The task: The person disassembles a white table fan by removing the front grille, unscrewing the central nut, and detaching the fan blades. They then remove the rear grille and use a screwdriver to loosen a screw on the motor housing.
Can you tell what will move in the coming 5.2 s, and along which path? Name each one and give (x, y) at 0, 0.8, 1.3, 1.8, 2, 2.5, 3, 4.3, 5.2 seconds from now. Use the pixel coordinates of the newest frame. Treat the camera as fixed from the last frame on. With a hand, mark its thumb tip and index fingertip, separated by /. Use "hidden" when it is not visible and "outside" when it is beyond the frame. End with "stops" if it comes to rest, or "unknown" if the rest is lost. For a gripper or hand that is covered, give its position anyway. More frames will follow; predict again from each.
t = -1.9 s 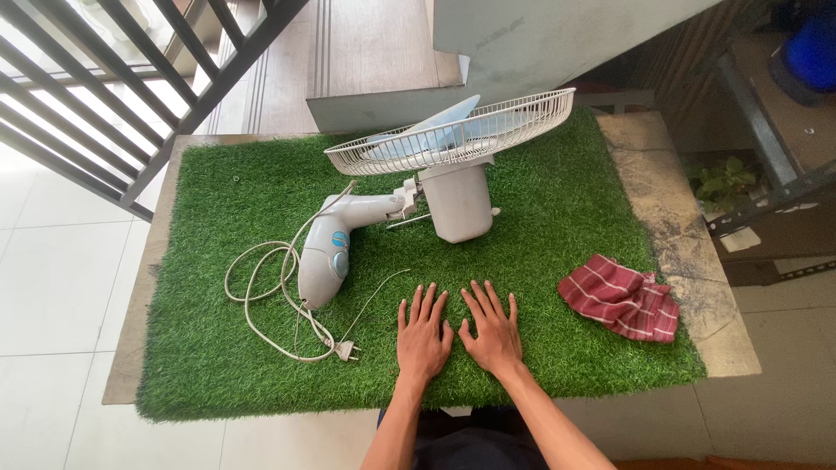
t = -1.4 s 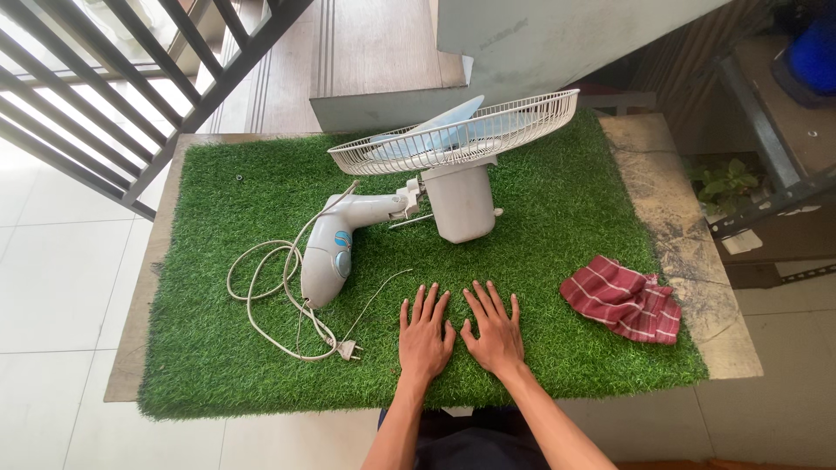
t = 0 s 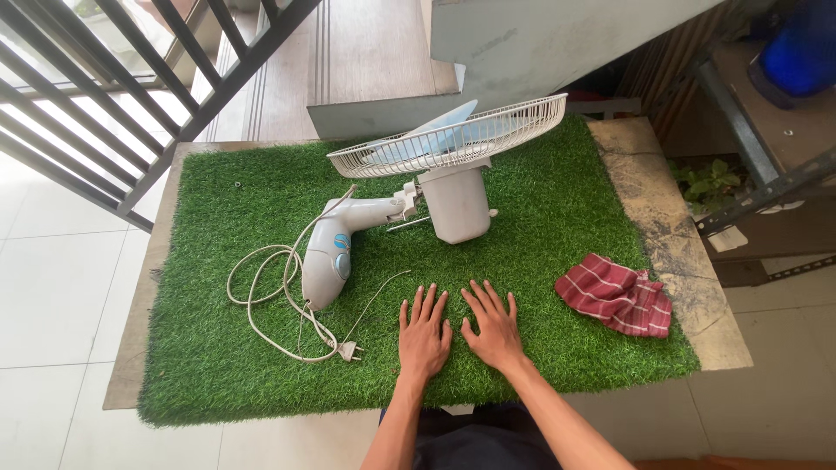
white fan motor body with cord: (400, 208) (396, 207) (394, 224) (408, 242) (406, 239) (411, 243) stops
white wire fan grille: (449, 142) (449, 147) (464, 180) (486, 237) (475, 240) (479, 248) (479, 250) (485, 259) (490, 264)
translucent blue fan blades: (436, 132) (436, 132) (459, 163) (489, 222) (477, 225) (483, 233) (481, 235) (483, 247) (488, 255)
black fan blade nut: hidden hidden (455, 146) (492, 211) (481, 215) (487, 226) (484, 227) (490, 240) (495, 252)
left hand: (446, 322)/(443, 292) (445, 326)/(440, 292) (369, 298)/(374, 283) (363, 268)/(335, 233) (355, 299)/(336, 266) (369, 326)/(345, 294) (376, 332)/(345, 297) (396, 265)/(385, 241) (400, 269)/(388, 245)
right hand: (466, 321)/(465, 290) (488, 175)/(489, 128) (508, 272)/(510, 240) (523, 396)/(518, 376) (528, 395)/(520, 381) (552, 369)/(545, 351) (478, 241)/(477, 210) (471, 246)/(505, 235) (500, 274)/(498, 244)

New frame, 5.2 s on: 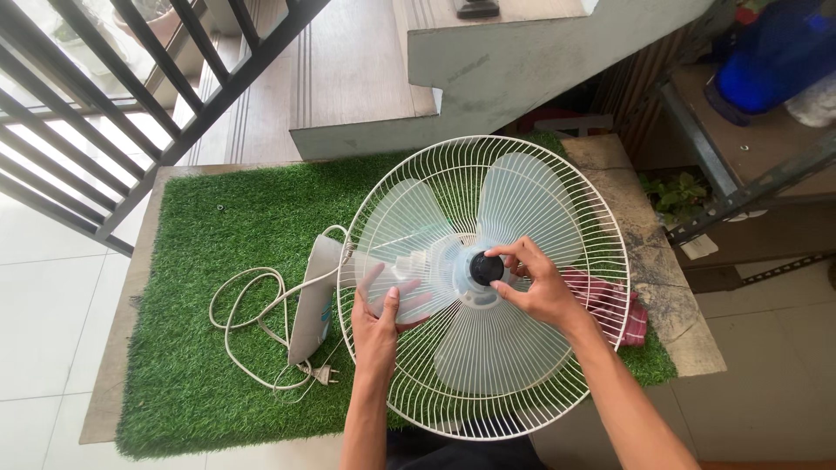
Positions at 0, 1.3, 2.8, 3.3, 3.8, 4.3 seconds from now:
translucent blue fan blades: (478, 270) (474, 248) stops
black fan blade nut: (486, 268) (478, 241) stops
left hand: (395, 288)/(382, 263) (381, 274)/(359, 245) (389, 276)/(359, 249) (386, 280)/(357, 253) (381, 279)/(349, 250) (353, 303)/(358, 305)
right hand: (491, 289)/(489, 260) (485, 259)/(481, 229) (482, 259)/(481, 230) (480, 261)/(477, 228) stops

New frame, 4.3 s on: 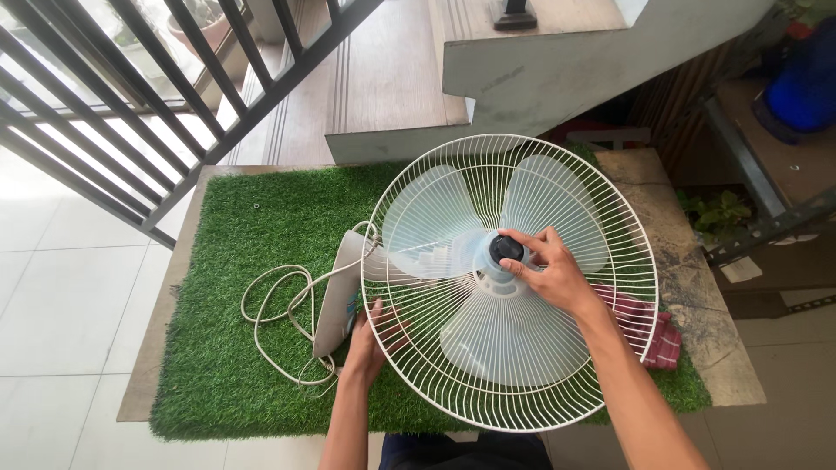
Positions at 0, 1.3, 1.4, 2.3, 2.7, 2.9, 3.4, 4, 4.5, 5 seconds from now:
white fan motor body with cord: (431, 260) (389, 286) stops
white wire fan grille: (506, 278) (471, 296) stops
translucent blue fan blades: (500, 257) (462, 277) stops
black fan blade nut: (506, 249) (464, 272) stops
left hand: (376, 303)/(381, 305) (376, 303)/(356, 282) (377, 305)/(354, 283) (379, 308)/(353, 286) (327, 333)/(308, 315) (302, 331)/(284, 309) (449, 293)/(438, 247) (445, 305)/(438, 254) stops
right hand: (501, 268)/(501, 235) (461, 286)/(464, 257) (461, 285)/(464, 255) (461, 291)/(468, 256) (468, 286)/(476, 259) (468, 286)/(480, 262) (467, 283)/(476, 256) stops

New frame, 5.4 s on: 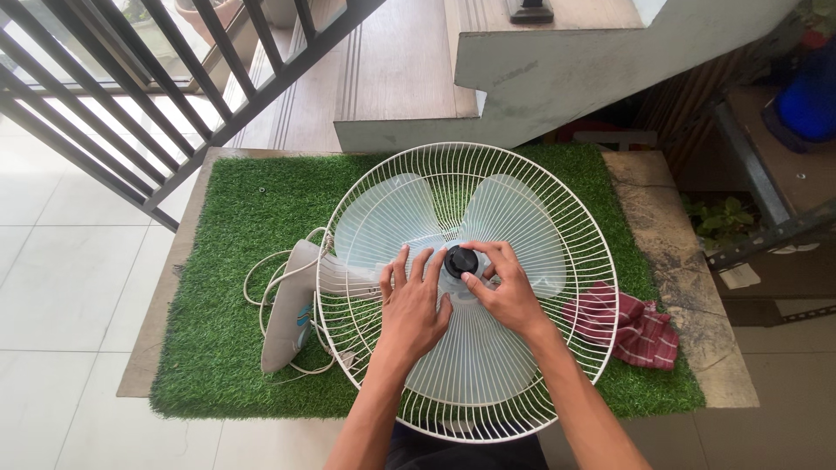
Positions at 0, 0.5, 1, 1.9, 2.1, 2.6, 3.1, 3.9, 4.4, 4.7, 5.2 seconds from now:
black fan blade nut: (461, 261) (461, 260) (462, 261) (460, 262) (461, 263) (461, 263) (460, 263) (459, 260) (458, 259) (462, 248) (701, 297)
right hand: (462, 280)/(464, 247) (459, 281)/(473, 253) (461, 282)/(466, 248) (460, 282)/(478, 259) (461, 282)/(466, 249) (455, 277)/(461, 246) (459, 278)/(463, 245) (459, 275)/(455, 243) (449, 270)/(466, 246) (447, 242)/(478, 246) (681, 312)/(695, 288)

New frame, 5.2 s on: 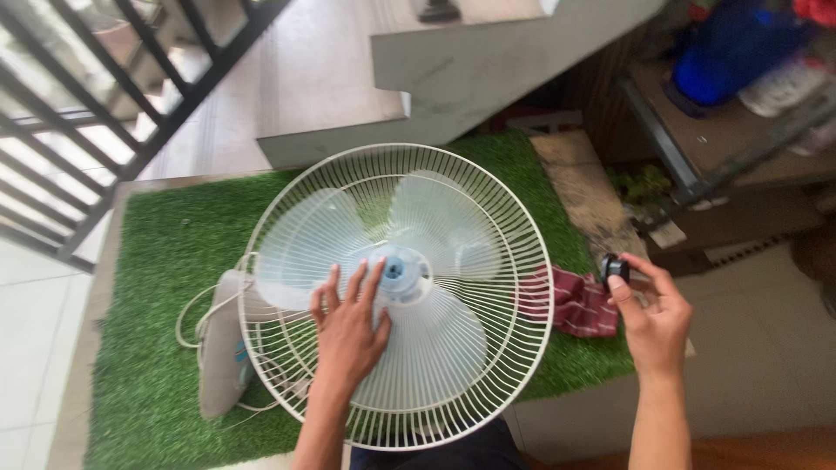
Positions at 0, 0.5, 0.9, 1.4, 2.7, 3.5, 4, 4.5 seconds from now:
white wire fan grille: (397, 290) (397, 290) (397, 290) (397, 290) (397, 290) (406, 280) stops
black fan blade nut: (614, 272) (589, 353) stops
red checked cloth: (570, 300) (570, 300) (564, 295) (547, 287) (483, 163) stops
left hand: (383, 315)/(377, 259) (379, 319)/(370, 263) (373, 325)/(370, 264) (376, 325)/(369, 265) (378, 320)/(380, 272) (387, 334)/(396, 292) (368, 404)/(384, 389) (357, 391)/(296, 361)
right hand: (609, 283)/(619, 259) (575, 360)/(586, 342) (564, 326)/(596, 300) (560, 297)/(567, 270) (544, 386)/(529, 342) (520, 327)/(551, 281) (414, 314)/(403, 248) (396, 288)/(377, 242)

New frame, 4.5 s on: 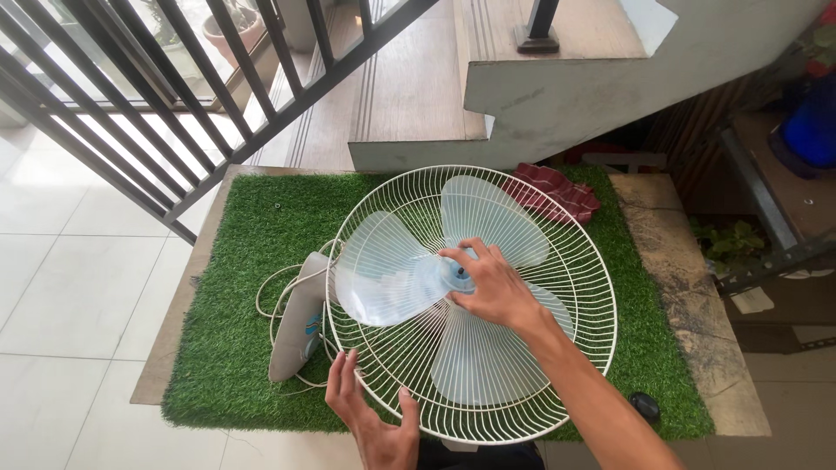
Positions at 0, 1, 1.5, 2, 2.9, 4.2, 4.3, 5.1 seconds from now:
white wire fan grille: (469, 295) (448, 294) (438, 296) (444, 296) (431, 292) (456, 293) (454, 292) (461, 274)
translucent blue fan blades: (460, 274) (802, 348) (652, 336) (623, 327) (617, 327) (644, 337) stops
left hand: (403, 392)/(355, 351) (373, 390)/(324, 348) (366, 396)/(318, 354) (371, 391)/(319, 351) (358, 399)/(358, 363) (376, 391)/(320, 348) (373, 393)/(318, 346) (374, 390)/(311, 340)
right hand: (453, 302)/(442, 255) (770, 357)/(826, 322) (621, 339)/(664, 324) (601, 334)/(642, 313) (697, 411)/(721, 405) (589, 355)/(597, 315) (579, 359)/(594, 313) (591, 358)/(614, 305)

